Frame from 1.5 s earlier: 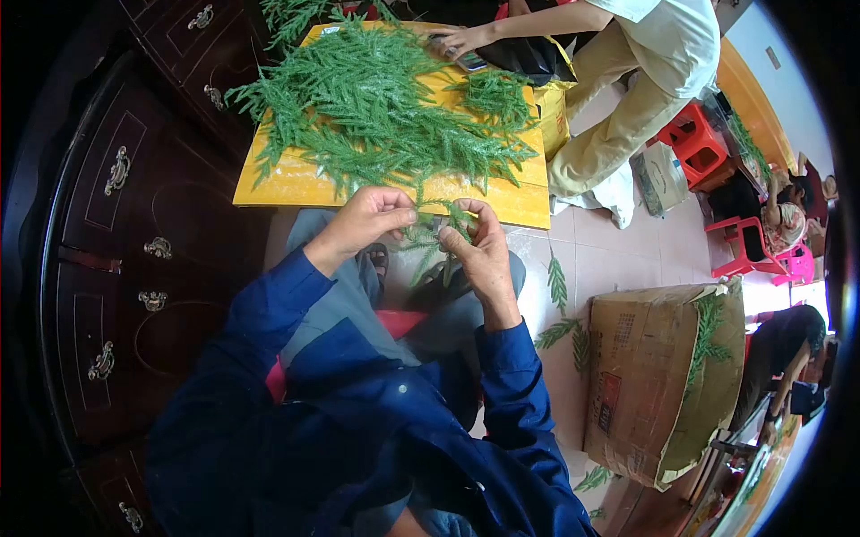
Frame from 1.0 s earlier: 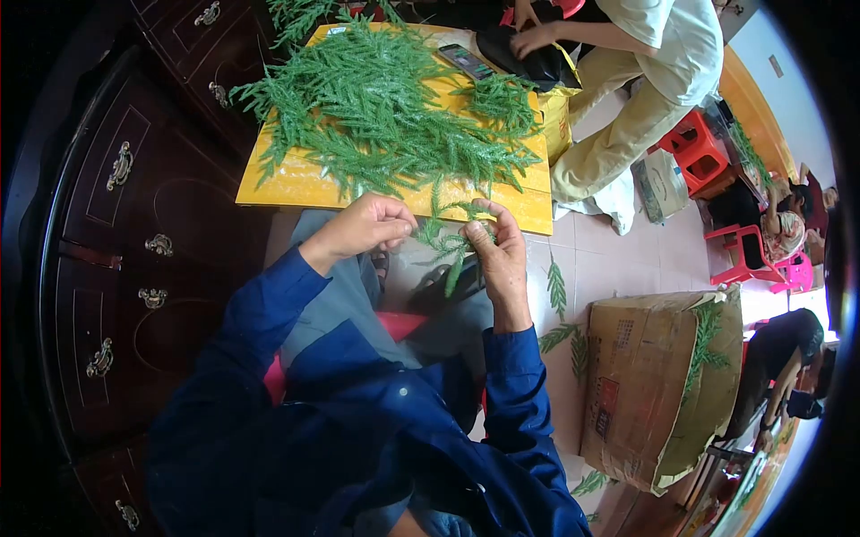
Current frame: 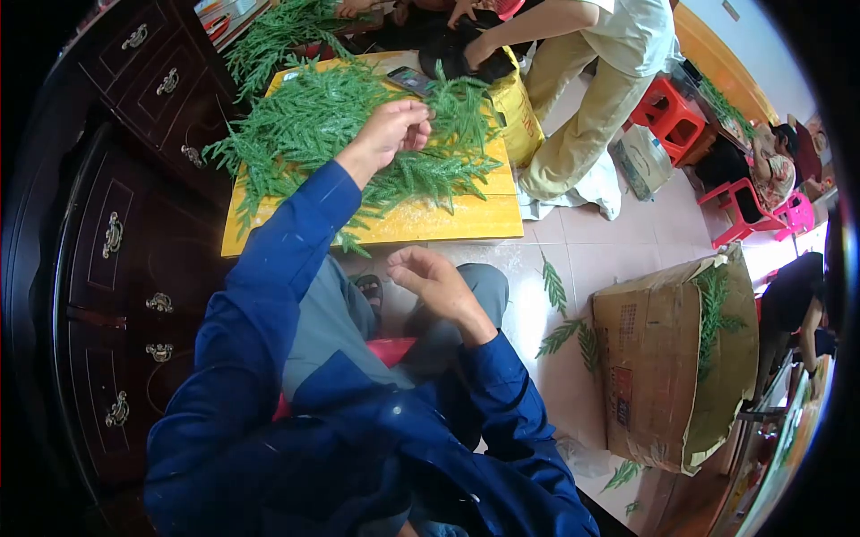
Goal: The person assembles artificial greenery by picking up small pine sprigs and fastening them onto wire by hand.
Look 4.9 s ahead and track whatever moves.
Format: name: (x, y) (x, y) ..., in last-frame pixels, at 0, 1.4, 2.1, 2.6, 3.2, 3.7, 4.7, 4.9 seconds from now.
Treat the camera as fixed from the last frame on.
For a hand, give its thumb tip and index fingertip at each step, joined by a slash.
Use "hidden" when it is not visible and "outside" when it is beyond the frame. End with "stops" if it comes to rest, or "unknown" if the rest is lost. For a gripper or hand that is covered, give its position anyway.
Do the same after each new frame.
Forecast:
green artificial pine sprig: hidden hidden hidden (323, 215) (396, 229) (427, 240) (391, 253) (395, 251)
left hand: (424, 110)/(429, 114) (319, 207)/(323, 197) (313, 214)/(318, 196) (293, 198)/(301, 187) (351, 228)/(360, 212) (386, 253)/(394, 237) (346, 259)/(352, 251) (347, 258)/(353, 247)
right hand: (394, 273)/(392, 266) (399, 291)/(398, 277) (400, 297)/(397, 284) (396, 288)/(398, 276) (386, 264)/(388, 239) (415, 244)/(409, 245) (398, 264)/(392, 257) (403, 259)/(397, 252)

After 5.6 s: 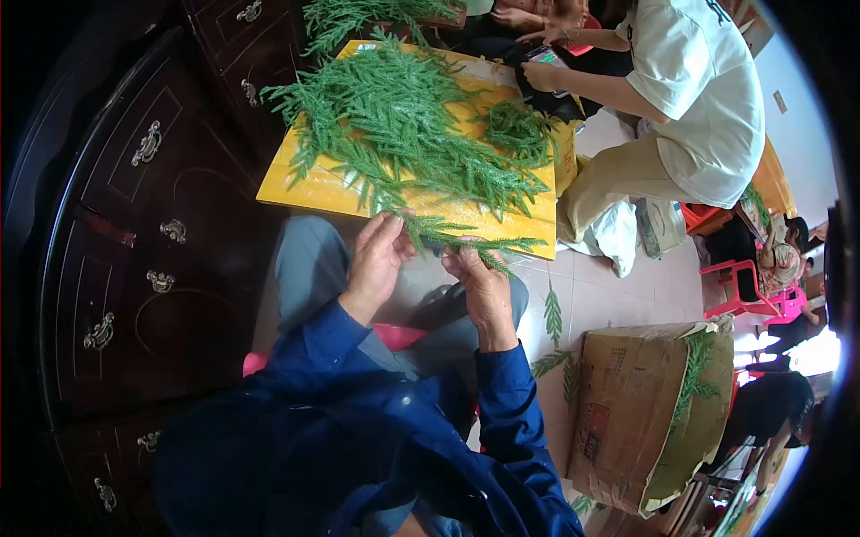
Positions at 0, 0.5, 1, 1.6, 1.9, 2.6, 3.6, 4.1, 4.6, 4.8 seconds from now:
green artificial pine sprig: (456, 239) (447, 239) (462, 238) (462, 254) (459, 260) (453, 271) (448, 275) (454, 277) (447, 272) (449, 272)
left hand: (392, 217)/(408, 213) (386, 216)/(400, 214) (392, 220)/(402, 214) (397, 218)/(407, 214) (422, 216)/(436, 208) (454, 243)/(460, 240) (449, 253)/(460, 239) stops
right hand: (469, 246)/(461, 240) (488, 240)/(471, 234) (498, 243)/(488, 232) (501, 243)/(490, 237) (490, 243)/(485, 238) (485, 246)/(471, 246) (470, 247)/(469, 247) (471, 249)/(468, 250) (461, 252)/(459, 254) (468, 247)/(467, 252)

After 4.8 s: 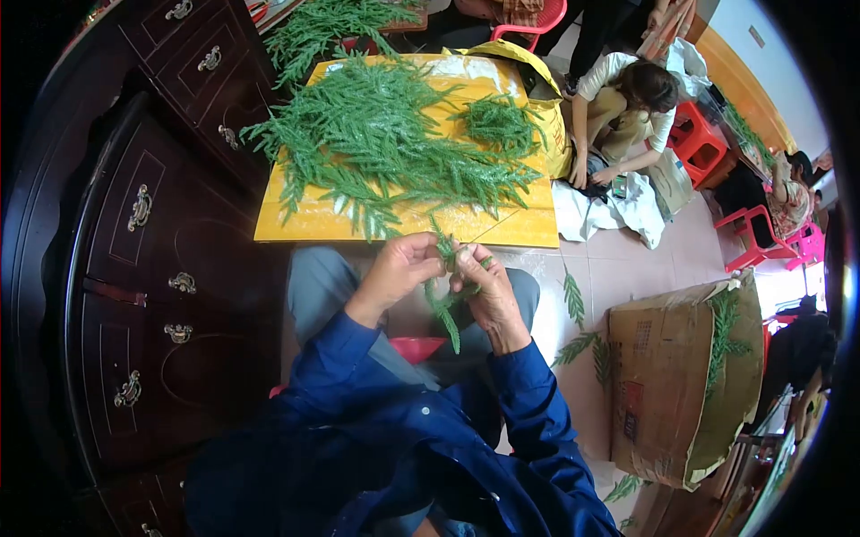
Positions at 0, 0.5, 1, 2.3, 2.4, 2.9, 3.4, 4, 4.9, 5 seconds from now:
green artificial pine sprig: (446, 283) (456, 285) (448, 282) (438, 291) (438, 291) (438, 284) (439, 296) (434, 306) (446, 293) (449, 295)
thin wire: (488, 230) (500, 231) (498, 234) hidden hidden hidden hidden (488, 271) hidden hidden
left hand: (444, 264)/(453, 247) (452, 264)/(458, 253) (449, 258)/(454, 249) (436, 268)/(448, 246) (435, 268)/(446, 247) (440, 257)/(443, 251) (436, 258)/(444, 257) (427, 288)/(423, 293) (292, 45)/(461, 51) (291, 18)/(479, 27)
right hand: (460, 255)/(461, 260) (468, 253)/(468, 258) (470, 247)/(464, 258) (448, 269)/(449, 263) (448, 270)/(449, 263) (454, 256)/(451, 259) (457, 261)/(451, 262) (442, 286)/(442, 285) (460, 261)/(459, 263) (460, 262)/(460, 263)

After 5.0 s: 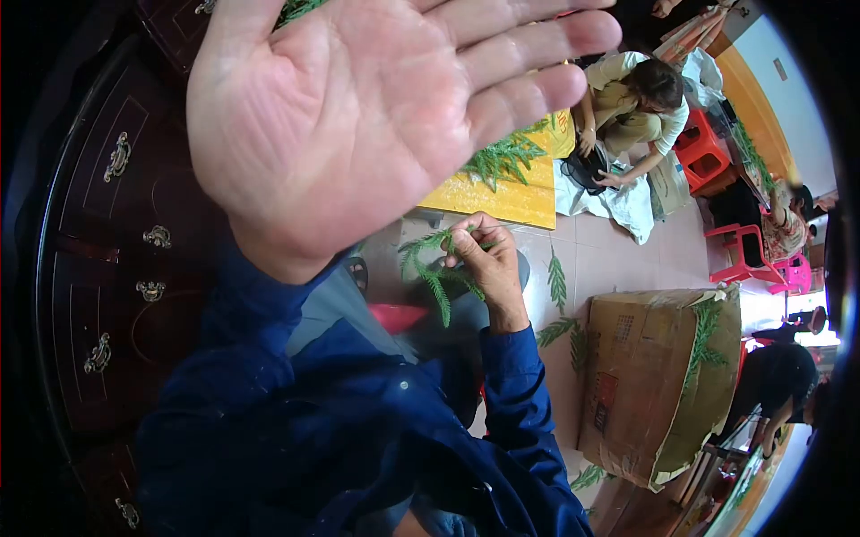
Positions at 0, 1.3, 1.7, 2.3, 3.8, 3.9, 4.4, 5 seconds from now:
green artificial pine sprig: (439, 267) (417, 286) (430, 277) (421, 260) (432, 268) (425, 267) (425, 276) (434, 267)
left hand: outside (413, 273)/(408, 267) (424, 234)/(416, 230) (416, 238)/(416, 244) (421, 229)/(432, 235) (421, 233)/(430, 244) (415, 263)/(410, 256) (422, 243)/(410, 238)
right hand: (455, 232)/(454, 233) (425, 265)/(425, 264) (442, 232)/(441, 233) (425, 247)/(431, 244) (450, 237)/(447, 241) (443, 245)/(441, 247) (431, 246)/(430, 251) (442, 237)/(443, 241)

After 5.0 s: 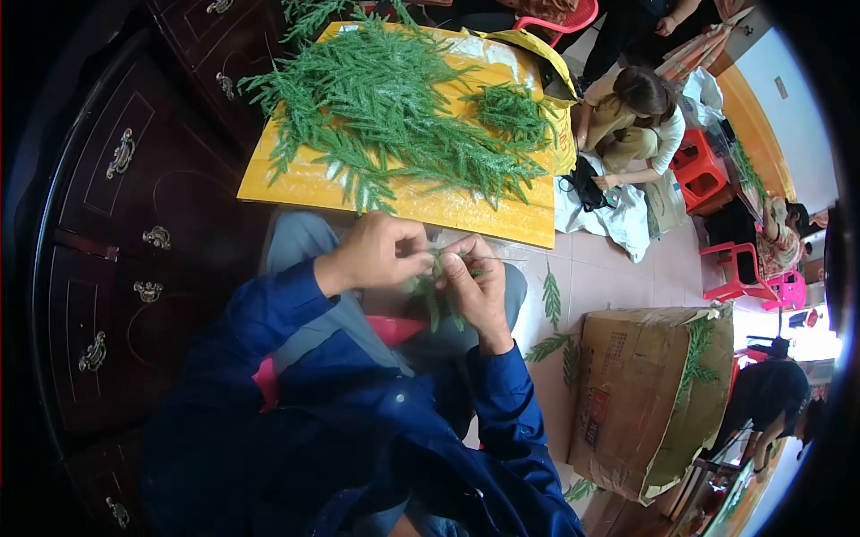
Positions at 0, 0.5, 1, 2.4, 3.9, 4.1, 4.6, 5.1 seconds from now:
green artificial pine sprig: (437, 285) (420, 274) (438, 299) (434, 287) (428, 274) (430, 274) (431, 259) (441, 273)
thin wire: hidden (465, 272) hidden hidden (487, 254) (488, 253) (483, 247) hidden
left hand: (426, 260)/(414, 255) (415, 257)/(414, 265) (438, 253)/(439, 249) (420, 252)/(412, 251) (422, 242)/(423, 235) (425, 241)/(427, 233) (429, 236)/(431, 227) (441, 244)/(447, 233)
right hand: (446, 255)/(446, 259) (427, 266)/(433, 268) (458, 251)/(448, 253) (450, 249)/(447, 257) (459, 248)/(456, 248) (462, 245)/(458, 245) (441, 254)/(450, 240) (466, 241)/(461, 238)

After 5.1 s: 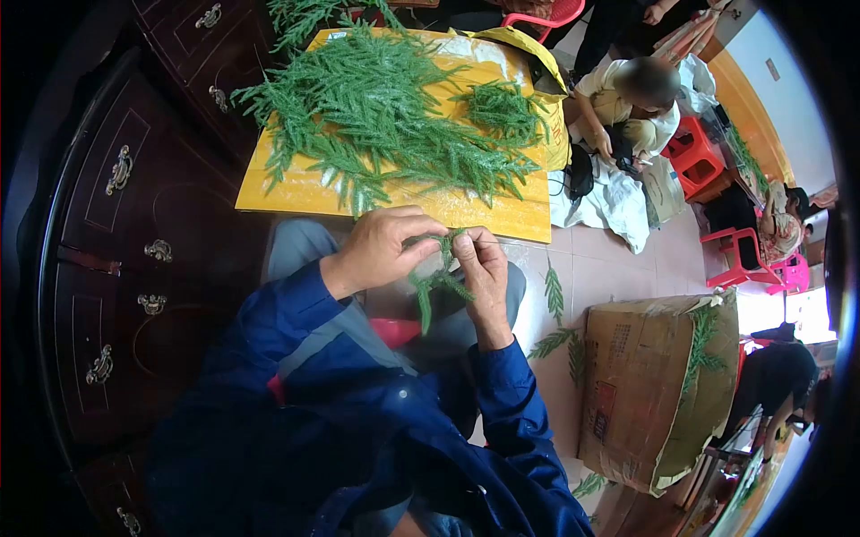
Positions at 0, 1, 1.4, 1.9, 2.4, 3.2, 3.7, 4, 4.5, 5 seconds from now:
green artificial pine sprig: (437, 273) (425, 277) (429, 272) (440, 244) (480, 92) hidden hidden hidden hidden hidden
small bunch of assembled pine sprigs: (503, 110) (503, 110) (503, 110) (503, 110) (503, 110) (521, 114) (521, 98) (520, 82) (510, 81) (510, 81)
left hand: (434, 243)/(440, 233) (428, 247)/(426, 241) (428, 244)/(424, 245) (439, 210)/(448, 204) (466, 70)/(469, 66) (523, 87)/(512, 66) (505, 111)/(526, 87) (502, 92)/(520, 64) (489, 126)/(496, 102) (441, 185)/(464, 164)
right hand: (459, 239)/(455, 237) (440, 255)/(444, 253) (449, 249)/(453, 249) (509, 232)/(491, 223) (471, 237)/(464, 235) (465, 241)/(457, 238) (460, 245)/(453, 240) (463, 243)/(458, 239) (456, 245)/(452, 241) (446, 248)/(441, 245)

